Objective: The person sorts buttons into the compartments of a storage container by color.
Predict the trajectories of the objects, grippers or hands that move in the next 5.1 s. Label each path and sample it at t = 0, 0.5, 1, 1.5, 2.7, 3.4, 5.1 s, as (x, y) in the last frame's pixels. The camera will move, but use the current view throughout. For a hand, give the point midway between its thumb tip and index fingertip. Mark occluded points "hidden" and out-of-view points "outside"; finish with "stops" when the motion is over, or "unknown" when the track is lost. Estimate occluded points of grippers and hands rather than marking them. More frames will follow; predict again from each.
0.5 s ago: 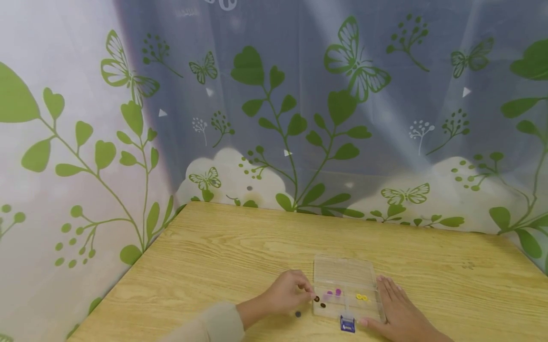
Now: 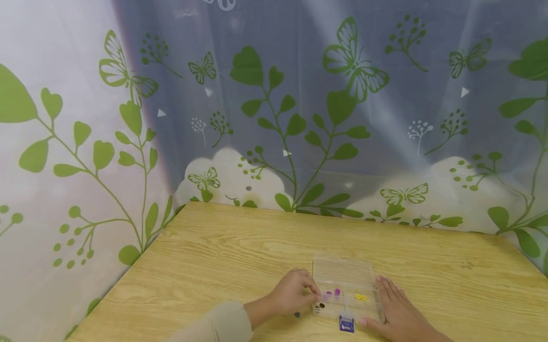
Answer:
left hand: (318, 292) (307, 287) (296, 282) (289, 281) (276, 285) (275, 288) (276, 282)

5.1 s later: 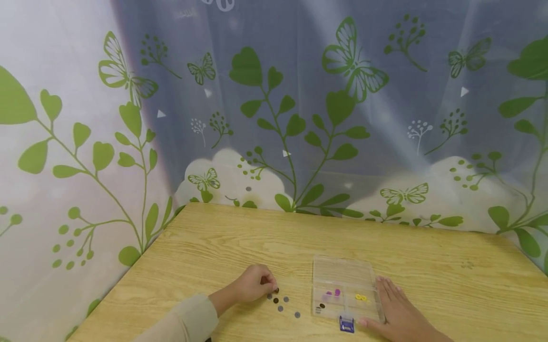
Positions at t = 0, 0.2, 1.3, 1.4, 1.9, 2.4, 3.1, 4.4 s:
dark brown button: (277, 291) (277, 290) (293, 288) (294, 289) (302, 291) (312, 295) (322, 301) (328, 306)
left hand: (276, 283) (278, 282) (291, 280) (292, 281) (299, 283) (309, 286) (319, 291) (302, 285)

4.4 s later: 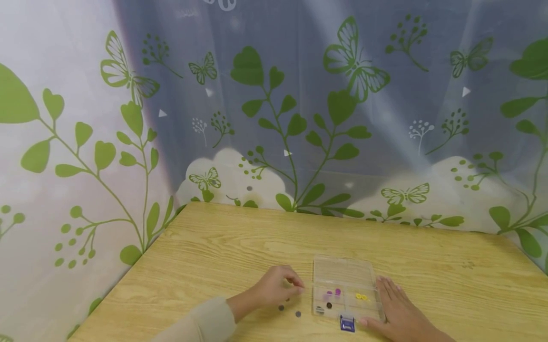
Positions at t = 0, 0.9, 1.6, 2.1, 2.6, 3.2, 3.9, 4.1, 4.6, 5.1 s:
dark brown button: (277, 300) (277, 300) (277, 300) (278, 299) (278, 299) (278, 298) (280, 296) (280, 295) (285, 290) (293, 288)
left hand: (303, 284) (287, 284) (281, 288) (280, 292) (280, 293) (279, 292) (279, 289) (279, 288) (283, 284) (290, 282)

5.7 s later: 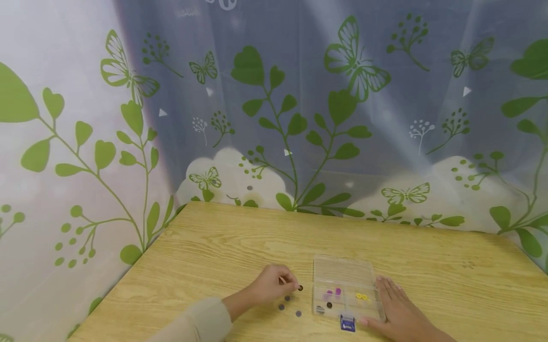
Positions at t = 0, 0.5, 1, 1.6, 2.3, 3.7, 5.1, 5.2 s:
dark brown button: (300, 288) (307, 291) (314, 294) (319, 297) stops
left hand: (297, 281) (303, 284) (309, 286) (315, 290) (311, 287) (291, 283) (276, 286) (275, 286)

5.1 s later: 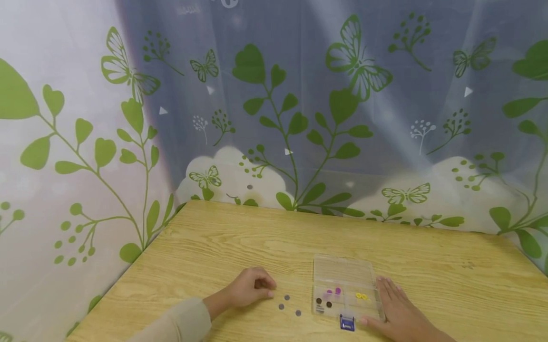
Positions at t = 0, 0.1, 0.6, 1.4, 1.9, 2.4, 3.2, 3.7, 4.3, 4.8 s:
gray button: (271, 296) (271, 296) (271, 296) (272, 294) (274, 293) (275, 292) (279, 288) (285, 286) (292, 286) (298, 287)
left hand: (275, 285) (275, 285) (274, 287) (274, 288) (275, 287) (274, 285) (278, 281) (283, 280) (290, 280) (296, 280)

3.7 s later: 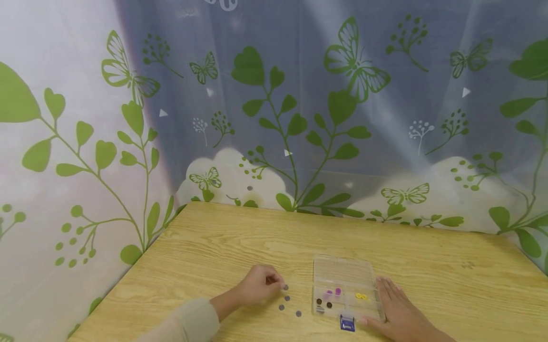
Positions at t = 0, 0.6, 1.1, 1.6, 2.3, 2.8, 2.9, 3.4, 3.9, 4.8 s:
gray button: (285, 287) (292, 287) (298, 287) (308, 287) (317, 289) (326, 291) (328, 291) (335, 293) (346, 297) (357, 304)
left hand: (283, 280) (290, 280) (296, 280) (304, 280) (313, 282) (322, 284) (323, 284) (331, 286) (341, 290) (352, 298)

